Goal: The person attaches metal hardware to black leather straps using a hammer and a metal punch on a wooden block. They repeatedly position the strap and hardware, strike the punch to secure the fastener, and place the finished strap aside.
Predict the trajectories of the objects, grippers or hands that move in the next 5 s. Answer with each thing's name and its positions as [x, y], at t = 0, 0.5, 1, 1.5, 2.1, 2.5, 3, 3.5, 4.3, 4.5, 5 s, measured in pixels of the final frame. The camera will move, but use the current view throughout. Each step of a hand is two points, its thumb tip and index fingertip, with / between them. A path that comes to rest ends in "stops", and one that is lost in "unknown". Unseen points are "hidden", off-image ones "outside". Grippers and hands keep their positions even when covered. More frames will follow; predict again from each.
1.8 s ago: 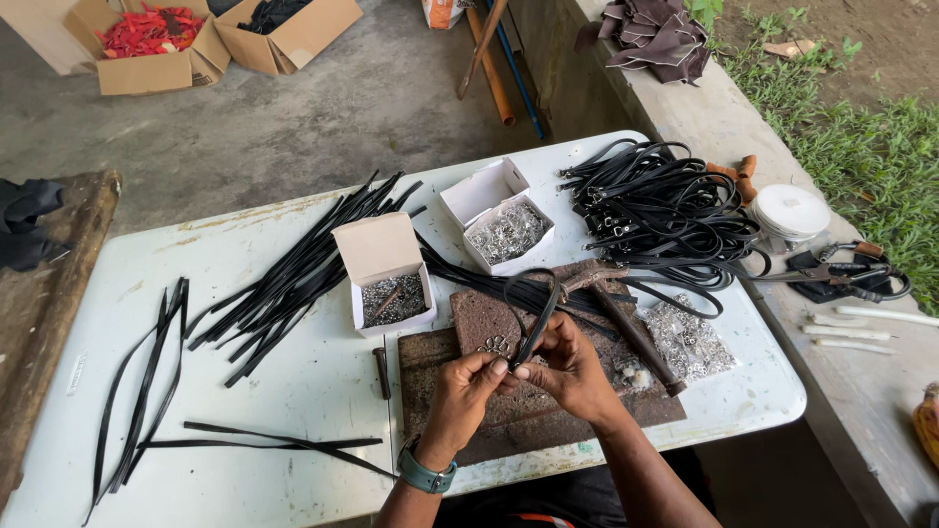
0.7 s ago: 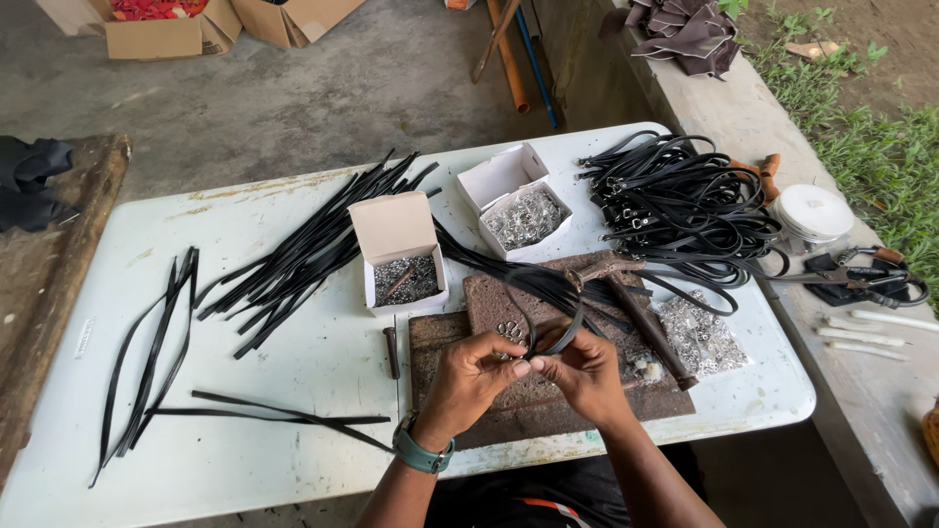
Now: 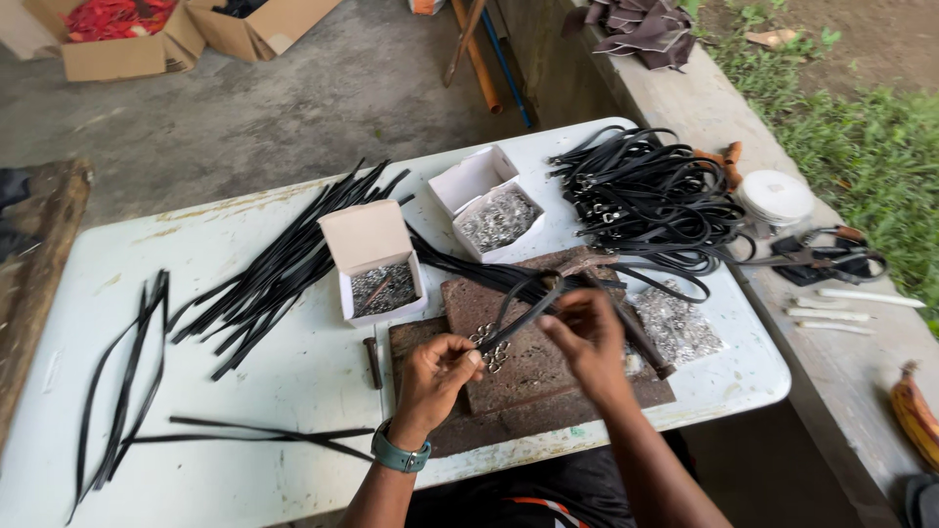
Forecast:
black leather strap with clasp: [521, 311] [516, 363] [482, 360] [456, 363] [464, 371] [466, 367] [473, 389] [478, 382] [475, 373] [472, 376] [490, 361]
left hand: [479, 355]/[481, 354] [498, 368]/[499, 368] [446, 375]/[442, 370] [419, 393]/[421, 391] [406, 398]/[406, 388] [405, 386]/[398, 384] [418, 395]/[403, 370] [433, 394]/[409, 379] [420, 389]/[398, 384] [415, 380]/[409, 372] [415, 393]/[402, 384]
right hand: [538, 325]/[552, 308] [514, 382]/[504, 360] [505, 371]/[489, 354] [483, 361]/[469, 347] [442, 404]/[428, 386] [444, 405]/[421, 386] [391, 281]/[392, 274] [389, 277]/[398, 282] [405, 323]/[403, 324] [414, 371]/[414, 368] [421, 383]/[419, 369]

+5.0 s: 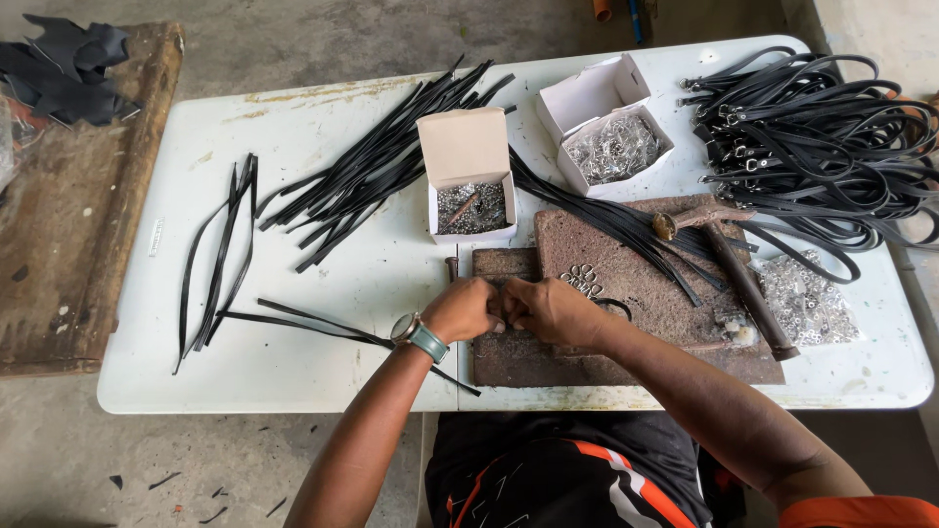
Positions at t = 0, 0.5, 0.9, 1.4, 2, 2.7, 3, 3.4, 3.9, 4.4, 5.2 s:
black leather strap with clasp: [587, 311] [594, 317] [581, 320] [504, 319] [579, 310] [572, 307] [556, 319] [569, 314] [569, 312] [566, 315] [575, 324]
claw hammer: [738, 274] [738, 274] [738, 274] [738, 274] [738, 274] [738, 274] [738, 274] [733, 265] [783, 232] [794, 268] [899, 326]
metal punch: [452, 271] [452, 271] [452, 271] [452, 271] [452, 271] [477, 293] [486, 302] [495, 302] [503, 316] [503, 317] [459, 291]
left hand: [500, 329]/[488, 317] [500, 328]/[484, 316] [503, 326]/[492, 314] [503, 330]/[502, 313] [496, 327]/[495, 319] [488, 301]/[482, 289] [499, 311]/[495, 296] [506, 315]/[500, 304] [510, 323]/[508, 308] [509, 324]/[504, 311] [460, 306]/[444, 310]
right hand: [514, 324]/[514, 309] [513, 322]/[516, 306] [513, 317]/[504, 292] [524, 329]/[508, 294] [531, 320]/[515, 319] [534, 323]/[515, 315] [592, 303]/[592, 278] [715, 294]/[755, 269] [749, 261]/[777, 254] [656, 258]/[650, 231] [865, 311]/[889, 295]

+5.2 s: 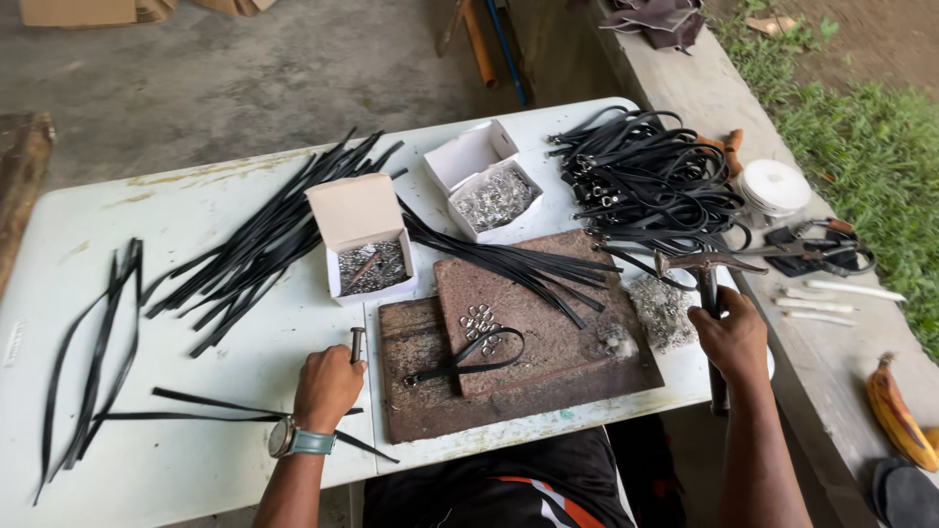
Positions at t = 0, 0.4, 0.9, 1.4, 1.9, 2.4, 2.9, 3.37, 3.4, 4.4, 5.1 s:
black leather strap with clasp: [472, 356] [472, 356] [461, 355] [431, 365] [446, 369] [473, 416] [467, 435] [501, 461] [498, 462] [492, 425] [516, 439]
claw hammer: [712, 315] [748, 345] [696, 335] [708, 338] stops
left hand: [364, 363]/[349, 369] [355, 359]/[343, 361] [415, 392]/[404, 373] [417, 380]/[410, 363] [427, 375]/[419, 369] [439, 384]/[435, 377] [446, 391]/[444, 384] [452, 404]/[458, 392] [453, 402]/[455, 390] [446, 384]/[446, 390] [457, 384]/[453, 383]
right hand: [694, 309]/[708, 293] [734, 333]/[758, 328] [690, 314]/[703, 300] [438, 381]/[428, 351] [456, 377]/[451, 355] [462, 375]/[460, 381] [468, 383]/[466, 397] [475, 395]/[469, 403] [476, 393]/[468, 401] [469, 394]/[456, 391] [468, 401]/[461, 396]

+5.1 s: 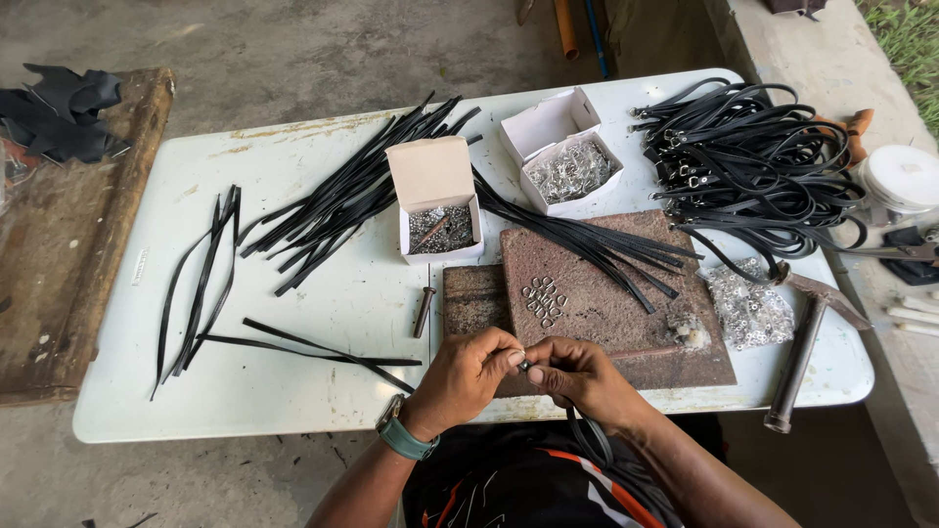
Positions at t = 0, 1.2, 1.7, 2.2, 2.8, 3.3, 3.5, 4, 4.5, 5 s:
black leather strap with clasp: [575, 418] [589, 314] [584, 328] [589, 333] [589, 338] [581, 350] [574, 346] [577, 354] [590, 353] [719, 261]
left hand: [521, 355]/[516, 354] [556, 311]/[556, 299] [545, 310]/[549, 292] [558, 323]/[557, 315] [545, 315]/[552, 302] [550, 327]/[545, 325] [543, 323]/[539, 322] [552, 353]/[553, 333] [558, 334]/[565, 333] [554, 340]/[553, 331]
right hand: [527, 374]/[519, 368] [609, 334]/[599, 308] [581, 337]/[586, 308] [570, 334]/[572, 316] [570, 341]/[570, 323] [562, 353]/[567, 336] [562, 358]/[566, 330] [589, 361]/[582, 348] [604, 370]/[586, 357] [703, 267]/[694, 259]

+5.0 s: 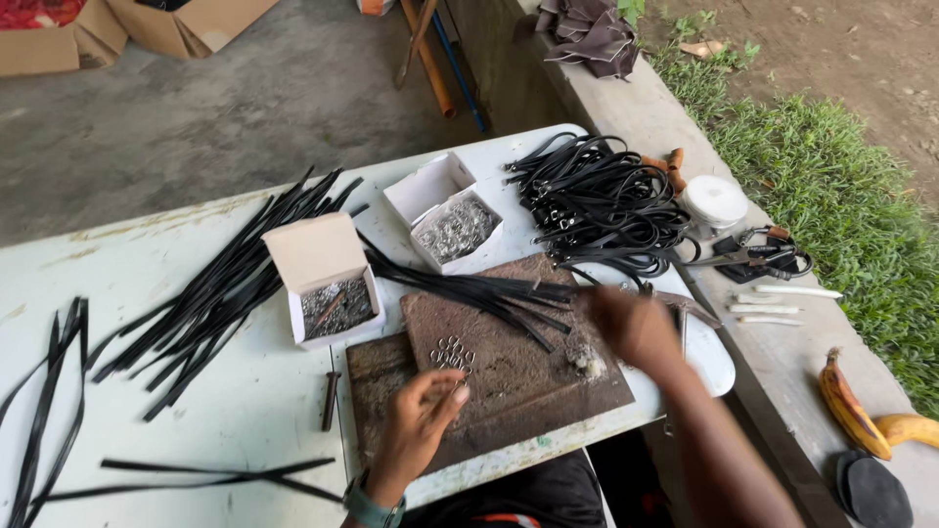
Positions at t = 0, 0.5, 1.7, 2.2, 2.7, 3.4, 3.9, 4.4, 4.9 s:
black leather strap with clasp: [599, 290] [618, 158] hidden hidden hidden hidden hidden hidden hidden
black leather strap: hidden hidden hidden [485, 309] [458, 328] [446, 320] [518, 313] [512, 252] [496, 298]
left hand: [466, 394]/[465, 383] [409, 440]/[406, 434] [545, 345]/[536, 349] [525, 352]/[521, 347] [492, 372]/[490, 370] [470, 342]/[479, 329] [415, 275]/[420, 258] [466, 328]/[467, 328] [455, 367]/[454, 364]
right hand: [587, 299]/[579, 291] [591, 185]/[585, 179] [632, 319]/[638, 319] [599, 342]/[593, 339] [508, 374]/[507, 371] [493, 367]/[483, 357] [621, 373]/[608, 366] [539, 349]/[541, 346] [498, 355]/[496, 350]

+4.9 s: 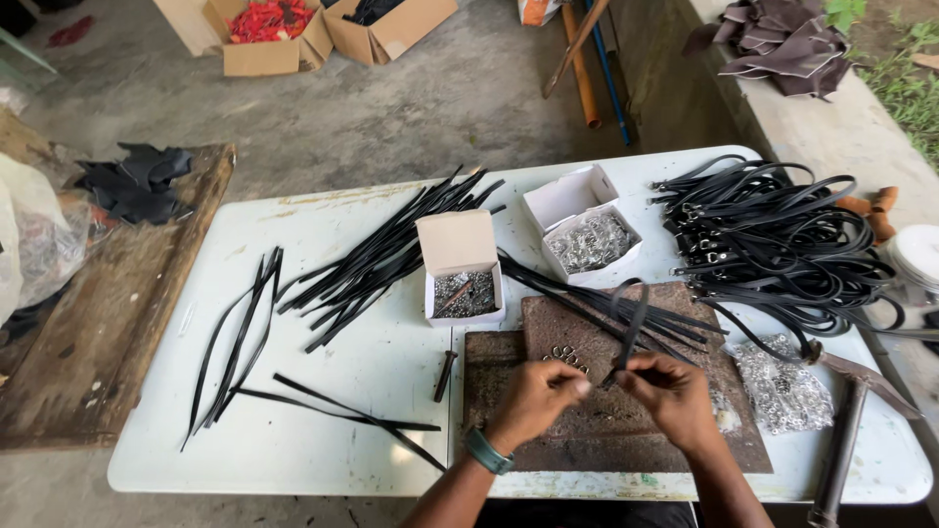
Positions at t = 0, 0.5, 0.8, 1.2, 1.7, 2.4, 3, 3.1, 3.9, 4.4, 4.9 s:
black leather strap: [631, 320] [679, 322] [675, 331] [745, 340] [685, 346] [658, 346] [656, 335] [653, 333] [624, 340] [628, 336] [628, 332]
left hand: [577, 382]/[576, 378] [470, 296]/[465, 297] [519, 314]/[515, 310] [426, 376]/[423, 371] [579, 375]/[570, 382] [595, 357]/[601, 348] [601, 376]/[597, 357] [600, 376]/[595, 356] [600, 379]/[593, 360] [594, 372]/[591, 361] [598, 357]/[594, 340]
right hand: [625, 379]/[623, 375] [653, 370]/[654, 363] [648, 373]/[651, 367] [758, 373]/[761, 372] [686, 391]/[689, 388] [629, 385]/[628, 376] [645, 356]/[644, 350] [643, 353]/[641, 347] [618, 363]/[611, 359] [605, 365]/[606, 360] [618, 361]/[612, 353]

